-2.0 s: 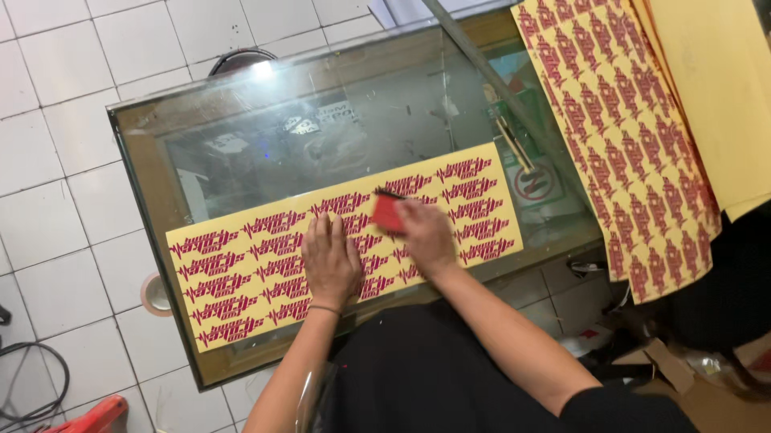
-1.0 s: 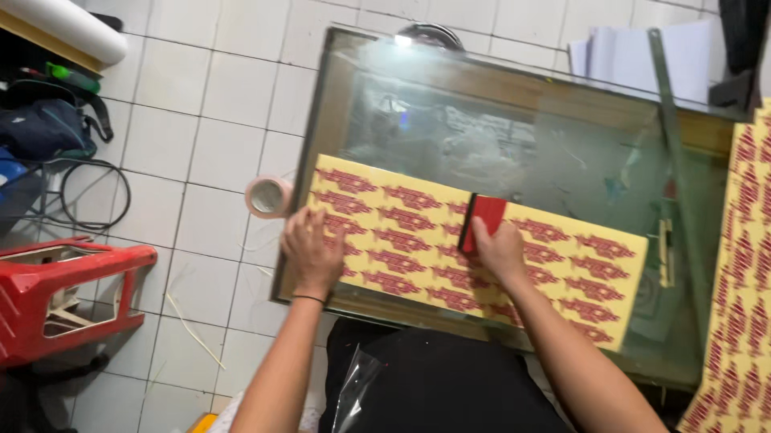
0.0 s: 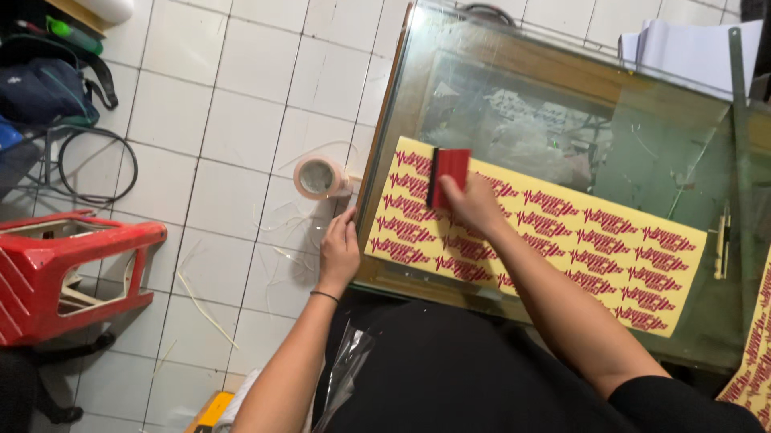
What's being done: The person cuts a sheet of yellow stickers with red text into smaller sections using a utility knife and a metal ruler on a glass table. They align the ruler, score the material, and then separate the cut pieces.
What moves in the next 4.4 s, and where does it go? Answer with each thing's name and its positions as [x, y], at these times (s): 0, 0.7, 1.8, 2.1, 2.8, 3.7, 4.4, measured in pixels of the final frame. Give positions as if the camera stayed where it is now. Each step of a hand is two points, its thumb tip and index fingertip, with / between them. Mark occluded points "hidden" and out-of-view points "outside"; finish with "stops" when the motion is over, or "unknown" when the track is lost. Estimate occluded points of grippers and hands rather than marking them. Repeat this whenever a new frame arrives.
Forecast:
red squeegee with black edge: [449, 178] [515, 273] [591, 160] [545, 129] [578, 133] stops
long metal ruler: [742, 180] [742, 180] [742, 180] outside outside [735, 251] [729, 240]
yellow utility knife: [722, 247] [722, 247] [716, 225] [760, 267] [753, 285] [696, 346] [754, 365]
left hand: [350, 227]/[357, 211] [446, 240]/[443, 222] [579, 154]/[573, 150] [537, 125]/[532, 110] [670, 285]/[675, 256] [686, 284]/[687, 236] [693, 278]/[689, 242]
right hand: [430, 188]/[440, 200] [507, 276]/[515, 284] [696, 241]/[711, 235] [734, 273]/[747, 267] [726, 282]/[733, 278] [675, 339]/[686, 330] [731, 348]/[723, 351]

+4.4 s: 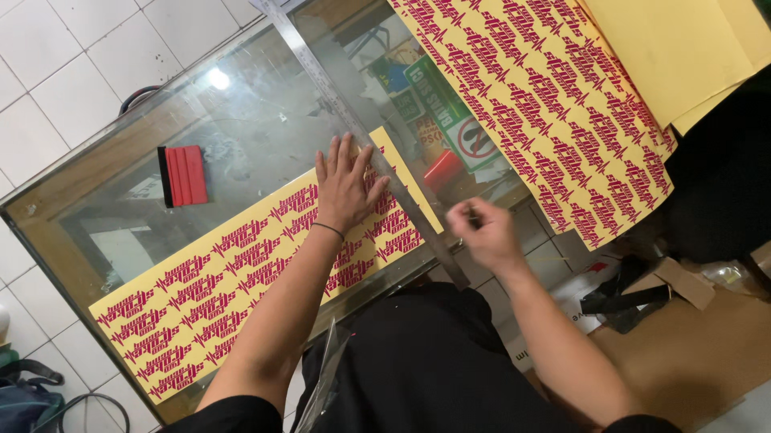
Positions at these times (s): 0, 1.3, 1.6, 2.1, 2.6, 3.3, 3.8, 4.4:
long metal ruler: [359, 138] [369, 142] [369, 142] [376, 142] [375, 142] [375, 143] [378, 144] [381, 144]
yellow utility knife: [471, 216] [473, 145] [482, 178] [457, 203] stops
left hand: [390, 179]/[370, 148] [402, 196]/[368, 147] stops
right hand: [449, 216]/[451, 222] [449, 168]/[475, 138] [473, 181]/[480, 193] [434, 239]/[457, 215] [435, 247]/[456, 220] stops

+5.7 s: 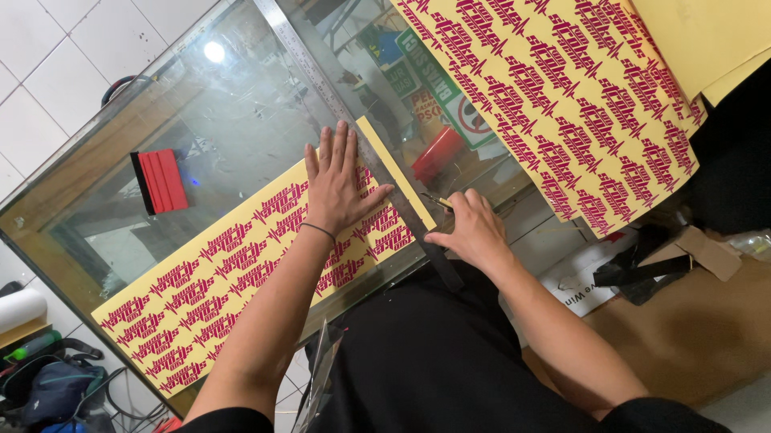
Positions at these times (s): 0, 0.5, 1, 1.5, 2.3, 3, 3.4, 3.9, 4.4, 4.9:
yellow utility knife: [443, 201] [443, 201] [444, 201] [444, 202] [416, 151] [385, 155] [430, 216] [456, 252] [477, 256] [466, 227]
thin yellow paper strip: hidden hidden hidden hidden hidden hidden [404, 160] [404, 160] [392, 156] [383, 202]
right hand: [430, 240]/[451, 212] [430, 240]/[451, 213] [431, 239]/[451, 213] [433, 239]/[451, 213] [416, 169]/[415, 145] [399, 175]/[386, 154] [445, 242]/[430, 219] [467, 278]/[465, 252] [455, 267]/[473, 267] [458, 246]/[462, 238]

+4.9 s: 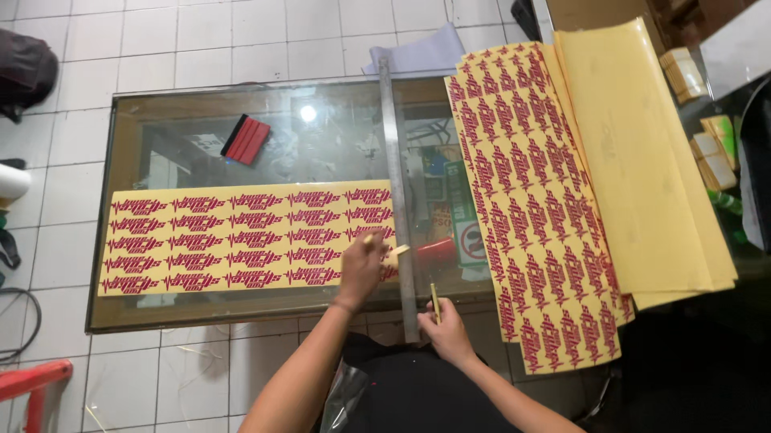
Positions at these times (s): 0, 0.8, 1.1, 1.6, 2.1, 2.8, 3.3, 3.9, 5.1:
yellow sticker sheet with red text: [251, 237] [251, 237] [275, 238] [269, 239] [256, 239] [251, 234] [255, 235] [271, 234] [265, 217]
long metal ruler: [396, 198] [405, 156] [316, 139] [327, 138] [413, 144] [407, 151] [392, 140] [389, 133] [357, 78]
yellow utility knife: [435, 303] [446, 244] [409, 250] [410, 234] [457, 252] [448, 249] [423, 224] [416, 211] [427, 183]
left hand: [381, 239]/[386, 239] [267, 303]/[239, 301] [228, 280]/[199, 272] [178, 263]/[133, 257] [335, 265]/[306, 233] [402, 263]/[374, 228] [390, 267]/[378, 236] [243, 234]/[224, 219] [264, 167]/[254, 171]
right hand: [421, 314]/[427, 311] [428, 261]/[438, 252] [400, 260]/[404, 248] [400, 246]/[406, 237] [444, 260]/[456, 256] [439, 258]/[452, 250] [405, 238]/[418, 243] [391, 232]/[406, 231] [407, 217]/[414, 207]

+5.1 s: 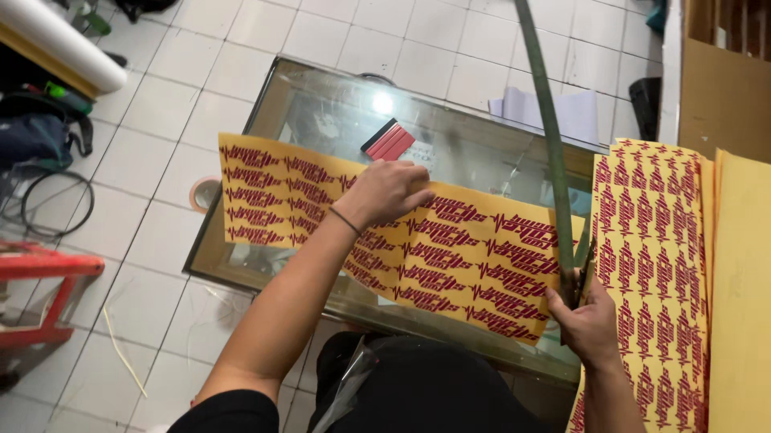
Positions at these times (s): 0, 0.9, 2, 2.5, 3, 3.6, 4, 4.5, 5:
yellow sticker sheet with red text: [401, 235] [306, 171] [374, 230] stops
long metal ruler: [551, 138] [544, 134] [342, 284] [346, 277] [357, 283] [356, 280] stops
yellow utility knife: [585, 267] [573, 254] [460, 310] [470, 312] [531, 296] [530, 303] [529, 302] [533, 302] [409, 256]
left hand: [436, 195]/[418, 192] [259, 187]/[262, 204] [266, 260]/[233, 256] [283, 261]/[234, 250] [289, 261]/[238, 246] stops
right hand: [549, 291]/[557, 281] [539, 268]/[545, 258] [471, 321]/[462, 304] [479, 327]/[477, 308] [502, 311]/[531, 287] [504, 320]/[537, 293] [504, 319]/[537, 293] [501, 315]/[538, 290] [400, 295]/[421, 246]

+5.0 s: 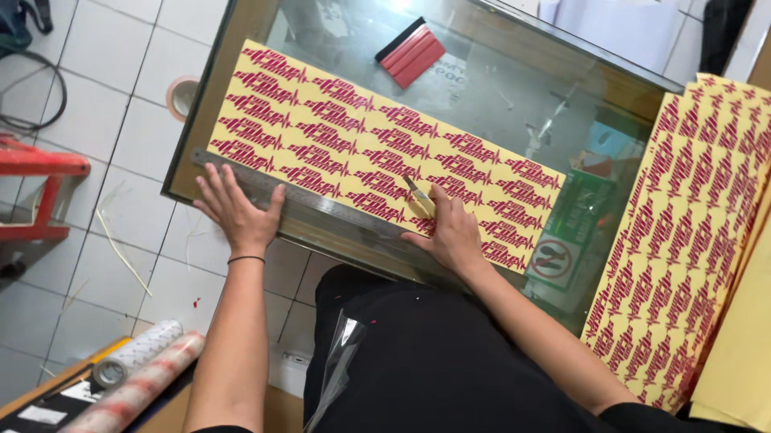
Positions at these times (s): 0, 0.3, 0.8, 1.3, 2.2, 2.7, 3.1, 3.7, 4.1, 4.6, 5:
long metal ruler: [352, 216] [342, 215] [340, 215] [344, 216] [343, 217] [342, 217] [342, 217] [343, 217] [341, 214] [328, 214] [331, 218]
yellow utility knife: [420, 197] [421, 198] [422, 199] [422, 199] [422, 200] [422, 200] [420, 199] [422, 199] [373, 173] [218, 156] [230, 160]
left hand: [284, 189]/[226, 166] [284, 190]/[226, 168] [284, 191]/[223, 168] [282, 191]/[225, 170] [282, 192]/[226, 171] [296, 199]/[224, 170] [298, 201]/[222, 170] [300, 204]/[224, 171] [300, 202]/[224, 170] [301, 202]/[226, 171] [290, 203]/[227, 169]
right hand: [405, 239]/[436, 186] [403, 240]/[433, 185] [404, 239]/[432, 185] [406, 239]/[435, 188] [406, 238]/[436, 188] [406, 238]/[436, 187] [405, 239]/[435, 188] [406, 239]/[435, 188] [373, 198]/[374, 179] [235, 170]/[231, 162] [259, 176]/[253, 171]

